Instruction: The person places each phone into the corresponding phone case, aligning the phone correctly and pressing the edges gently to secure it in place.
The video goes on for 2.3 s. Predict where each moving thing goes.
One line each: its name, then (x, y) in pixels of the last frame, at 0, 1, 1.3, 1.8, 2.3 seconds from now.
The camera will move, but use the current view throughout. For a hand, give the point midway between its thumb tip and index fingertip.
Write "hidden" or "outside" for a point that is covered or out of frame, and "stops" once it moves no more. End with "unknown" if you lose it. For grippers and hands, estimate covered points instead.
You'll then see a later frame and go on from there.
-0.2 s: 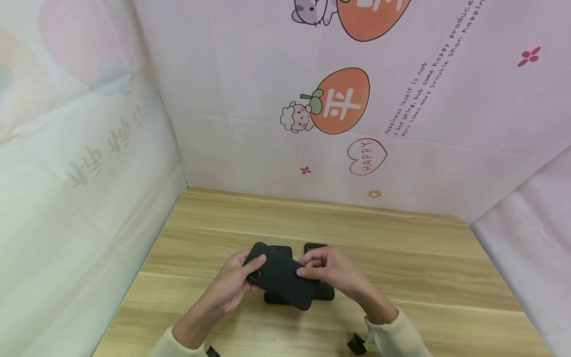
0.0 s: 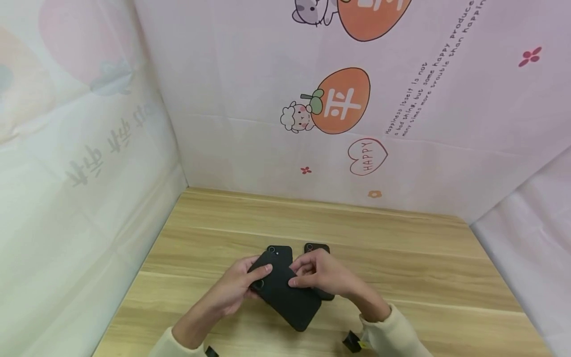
black phone in a black case: (285, 292) (256, 268) (247, 268) (237, 269) (236, 270)
left hand: (281, 264) (251, 266) (241, 265) (234, 267) (232, 267)
right hand: (295, 279) (272, 265) (262, 267) (253, 271) (251, 272)

